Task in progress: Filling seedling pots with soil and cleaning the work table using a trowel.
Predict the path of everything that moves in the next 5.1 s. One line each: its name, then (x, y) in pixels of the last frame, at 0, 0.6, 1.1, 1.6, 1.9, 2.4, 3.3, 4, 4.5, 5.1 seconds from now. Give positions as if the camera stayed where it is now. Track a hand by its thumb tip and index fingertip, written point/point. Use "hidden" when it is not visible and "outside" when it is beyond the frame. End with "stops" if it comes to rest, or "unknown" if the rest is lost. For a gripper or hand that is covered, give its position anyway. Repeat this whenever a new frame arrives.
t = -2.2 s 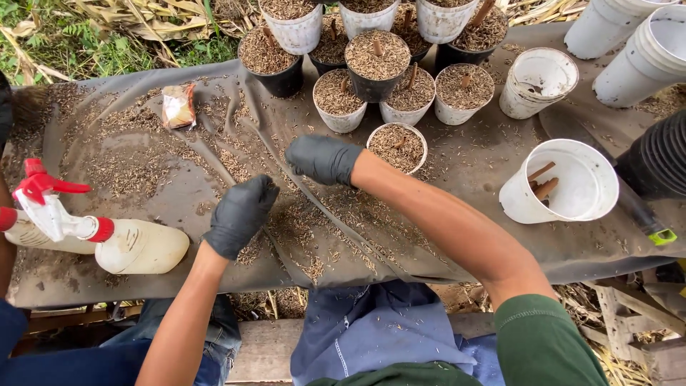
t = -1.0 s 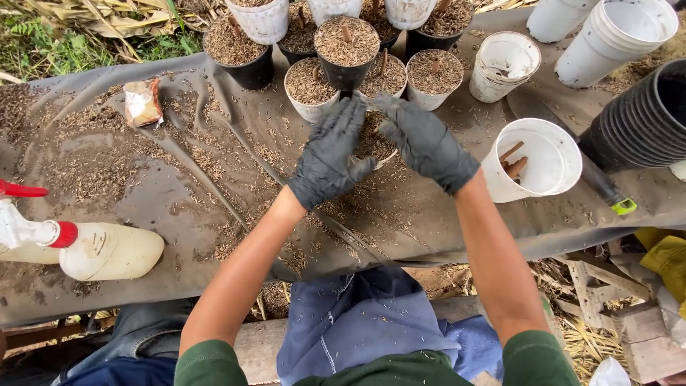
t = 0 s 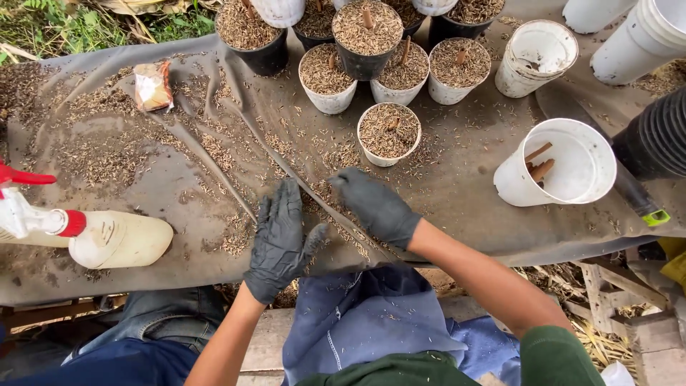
small black seedling pot filled with soil: (367, 38) (367, 38) (367, 38) (367, 38) (367, 38) (367, 38) (369, 27) (330, 124) (327, 134) (328, 140)
left hand: (329, 227)/(295, 182) (313, 226)/(282, 187) (312, 212)/(283, 176) (365, 221)/(342, 146) (403, 179)/(392, 107) (395, 175)/(387, 118) (387, 53)/outside (354, 138)/(306, 85) (349, 147)/(304, 97) (348, 158)/(305, 102)
right hand: (344, 203)/(335, 184) (327, 204)/(324, 194) (334, 202)/(325, 195) (408, 174)/(410, 143) (395, 162)/(400, 114) (387, 181)/(392, 127) (385, 43)/outside (332, 115)/(337, 104) (391, 112)/(389, 101) (394, 109)/(389, 88)

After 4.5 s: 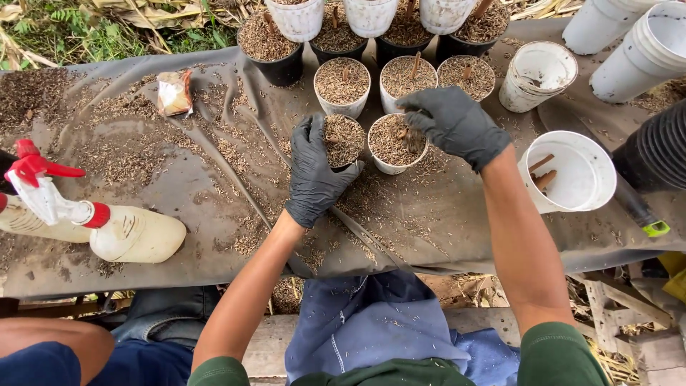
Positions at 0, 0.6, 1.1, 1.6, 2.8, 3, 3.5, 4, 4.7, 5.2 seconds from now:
left hand: (360, 156)/(319, 107) (359, 166)/(320, 112) (347, 179)/(325, 127) (341, 194)/(333, 153) (338, 186)/(321, 140) (337, 190)/(333, 152) (341, 196)/(323, 149) (348, 177)/(322, 121) (334, 186)/(321, 134) (337, 204)/(328, 157)
right hand: (402, 123)/(400, 113) (406, 119)/(402, 100) (348, 178)/(337, 141) (345, 182)/(335, 146) (341, 202)/(341, 146) (349, 204)/(341, 161) (331, 199)/(328, 166) (324, 188)/(324, 143) (334, 190)/(334, 133) (335, 210)/(335, 163)

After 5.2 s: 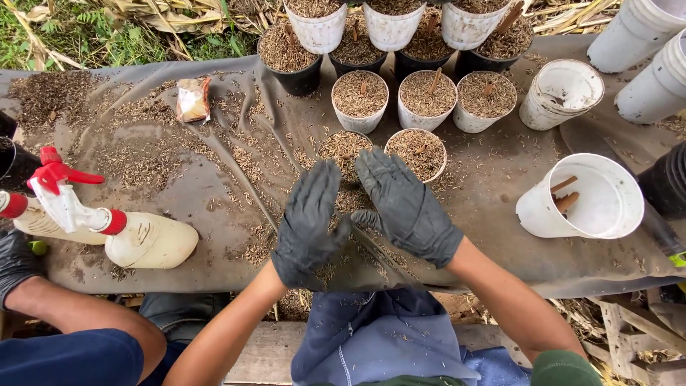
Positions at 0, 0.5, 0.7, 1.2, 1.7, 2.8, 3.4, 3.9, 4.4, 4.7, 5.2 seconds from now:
small black seedling pot filled with soil: (346, 159) (346, 159) (346, 159) (346, 159) (346, 159) (346, 159) (346, 159) (354, 158) (389, 102) (350, 79) (405, 63)
left hand: (350, 218)/(344, 171) (359, 208)/(343, 160) (354, 215)/(341, 161) (353, 200)/(338, 146) (365, 190)/(339, 125) (352, 193)/(344, 150) (361, 200)/(353, 166) (372, 182)/(334, 120) (403, 122)/(366, 57) (373, 99)/(324, 35) (424, 85)/(382, 12)
right hand: (348, 225)/(350, 177) (344, 214)/(345, 161) (348, 213)/(348, 162) (342, 209)/(348, 145) (342, 183)/(341, 127) (346, 201)/(349, 158) (355, 214)/(357, 173) (426, 224)/(427, 187) (469, 235)/(477, 207) (470, 242)/(476, 213) (467, 239)/(473, 216)

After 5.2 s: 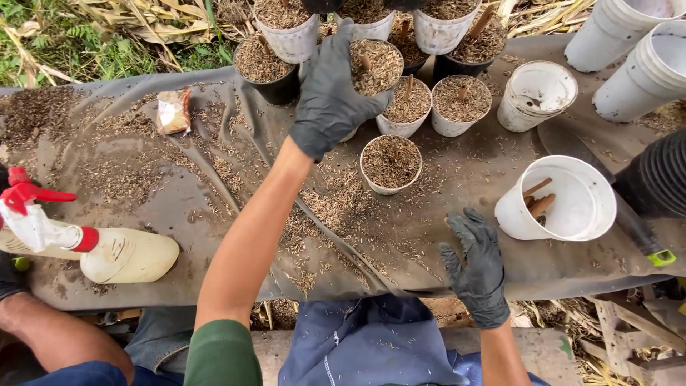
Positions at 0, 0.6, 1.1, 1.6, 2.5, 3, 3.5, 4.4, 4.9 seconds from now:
small white seedling pot filled with soil: (390, 164) (390, 164) (390, 164) (378, 177) stops
left hand: (394, 90)/(347, 21) (403, 89)/(350, 24) (368, 149)/(347, 107) (381, 202)/(357, 140) (379, 201)/(375, 154) (392, 216)/(385, 163) (389, 209)/(376, 155) (379, 196)/(381, 178) (378, 202)/(363, 160)
right hand: (445, 242)/(449, 219) (435, 244)/(445, 218) (437, 233)/(449, 203) (386, 204)/(393, 147) (372, 228)/(381, 162) (376, 229)/(377, 166) (374, 225)/(373, 152) (379, 217)/(374, 182) (393, 212)/(395, 173)

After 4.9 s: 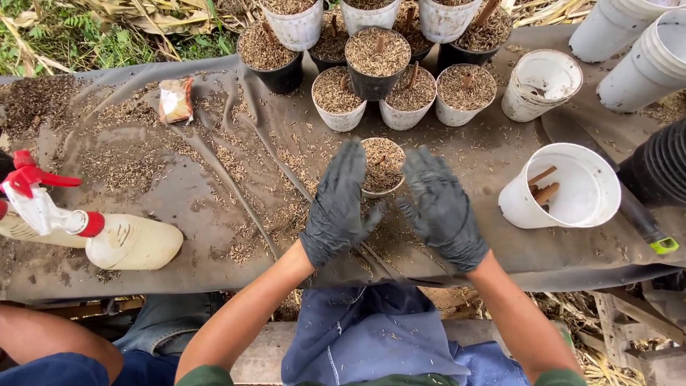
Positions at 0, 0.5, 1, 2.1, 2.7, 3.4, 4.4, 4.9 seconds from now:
small white seedling pot filled with soil: (378, 167) (374, 162) (283, 107) (290, 103) (290, 102) (287, 110) stops
left hand: (381, 192)/(367, 149) (391, 189)/(355, 122) (312, 124)/(256, 78) (315, 108)/(259, 70) (318, 109)/(263, 73) (295, 131)/(238, 94) (292, 266)/(269, 231) (273, 291)/(257, 256)
right hand: (396, 202)/(398, 162) (422, 182)/(428, 178) (422, 183)/(424, 179) (415, 189)/(417, 184) (415, 189)/(415, 184) (418, 190)/(417, 184) (503, 247)/(518, 218) (536, 287)/(547, 264)

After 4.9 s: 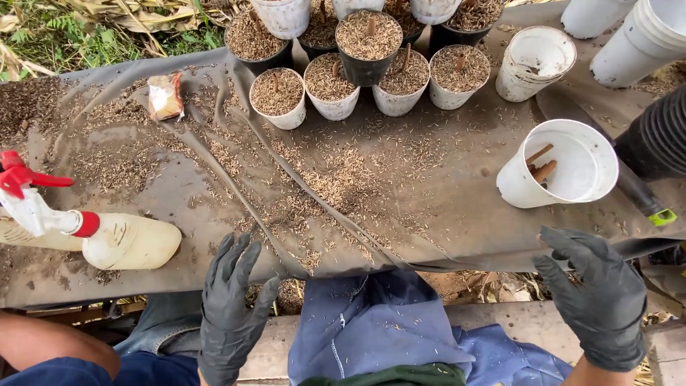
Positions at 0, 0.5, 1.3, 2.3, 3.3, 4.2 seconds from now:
large white cup holding brown cuttings: (560, 163) (560, 163) (520, 155) (591, 166) (558, 169) (441, 153)
left hand: (275, 278)/(256, 244) (275, 282)/(261, 245) (288, 263)/(273, 235) (270, 259)/(263, 236) (269, 259)/(261, 237) (333, 235)/(304, 187)
right hand: (535, 258)/(544, 234) (519, 270)/(520, 236) (518, 200)/(521, 189) (578, 201)/(588, 199) (549, 210)/(557, 201) (447, 201)/(453, 190)

